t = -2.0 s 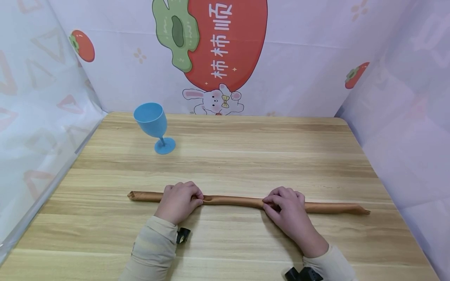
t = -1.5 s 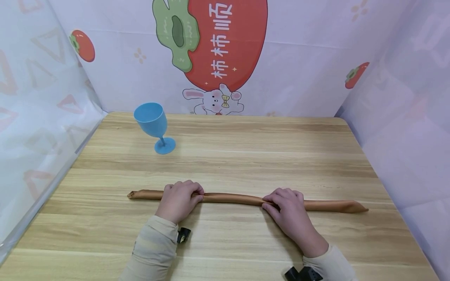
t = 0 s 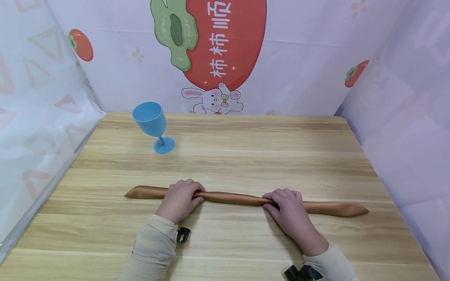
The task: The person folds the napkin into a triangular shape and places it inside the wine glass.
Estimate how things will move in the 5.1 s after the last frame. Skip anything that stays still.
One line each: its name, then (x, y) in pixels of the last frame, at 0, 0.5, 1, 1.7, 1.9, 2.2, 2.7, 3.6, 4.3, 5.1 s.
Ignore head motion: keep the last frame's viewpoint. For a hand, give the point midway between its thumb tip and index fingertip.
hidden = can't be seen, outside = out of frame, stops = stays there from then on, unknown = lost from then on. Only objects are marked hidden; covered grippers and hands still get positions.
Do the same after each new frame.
copper satin napkin: (244, 200) (244, 200) (245, 200) (248, 201) (250, 202) (250, 202) (251, 203) (252, 198) (251, 191) (245, 179)
left hand: (203, 198) (215, 200) (228, 202) (238, 205) (239, 205) (242, 206) (242, 210) (246, 208) (249, 202) (247, 192)
right hand: (264, 204) (264, 203) (264, 204) (264, 204) (264, 204) (264, 203) (265, 201) (267, 195) (262, 180) (251, 173)

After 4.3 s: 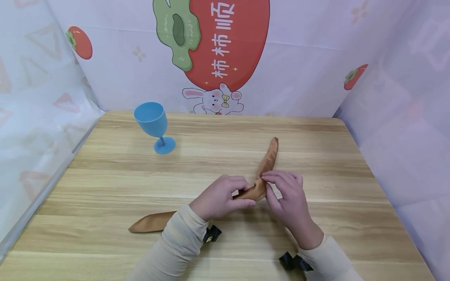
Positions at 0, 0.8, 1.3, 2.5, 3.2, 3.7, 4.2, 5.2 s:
copper satin napkin: (255, 192) (250, 181) (242, 178) (231, 173) (234, 178) (240, 176) (249, 174) (240, 183)
left hand: (253, 203) (251, 194) (245, 189) (233, 183) (234, 171) (245, 165) (257, 171) (244, 172)
right hand: (265, 182) (255, 175) (246, 173) (236, 175) (230, 181) (232, 179) (247, 174) (230, 191)

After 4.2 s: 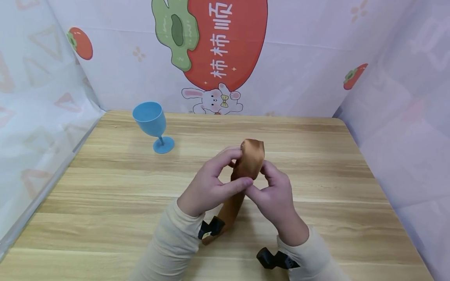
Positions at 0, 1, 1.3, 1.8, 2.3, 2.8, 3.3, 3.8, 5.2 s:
copper satin napkin: (244, 173) (235, 183) (239, 185) (240, 177) (236, 172) (243, 171) (242, 171) (242, 173) (251, 178)
left hand: (252, 171) (239, 171) (243, 173) (237, 165) (233, 166) (233, 171) (230, 167) (238, 164) (247, 167)
right hand: (242, 173) (226, 190) (231, 190) (241, 183) (248, 174) (262, 171) (259, 172) (245, 183) (246, 179)

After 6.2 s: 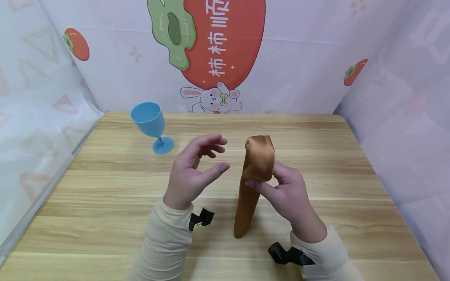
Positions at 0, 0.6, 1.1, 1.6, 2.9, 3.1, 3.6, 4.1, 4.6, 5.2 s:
left hand: (225, 152) (220, 148) (217, 147) (212, 145) (203, 140) (201, 140) (196, 138) (190, 136) (184, 134) (179, 134)

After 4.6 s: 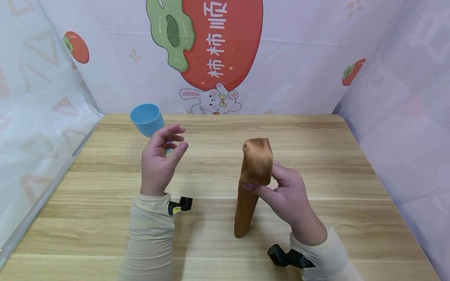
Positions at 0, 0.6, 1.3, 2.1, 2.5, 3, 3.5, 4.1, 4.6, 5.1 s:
left hand: (182, 134) (177, 134) (172, 122) (161, 115) (152, 116) (142, 114) (138, 111) (134, 110) (136, 110) (138, 111)

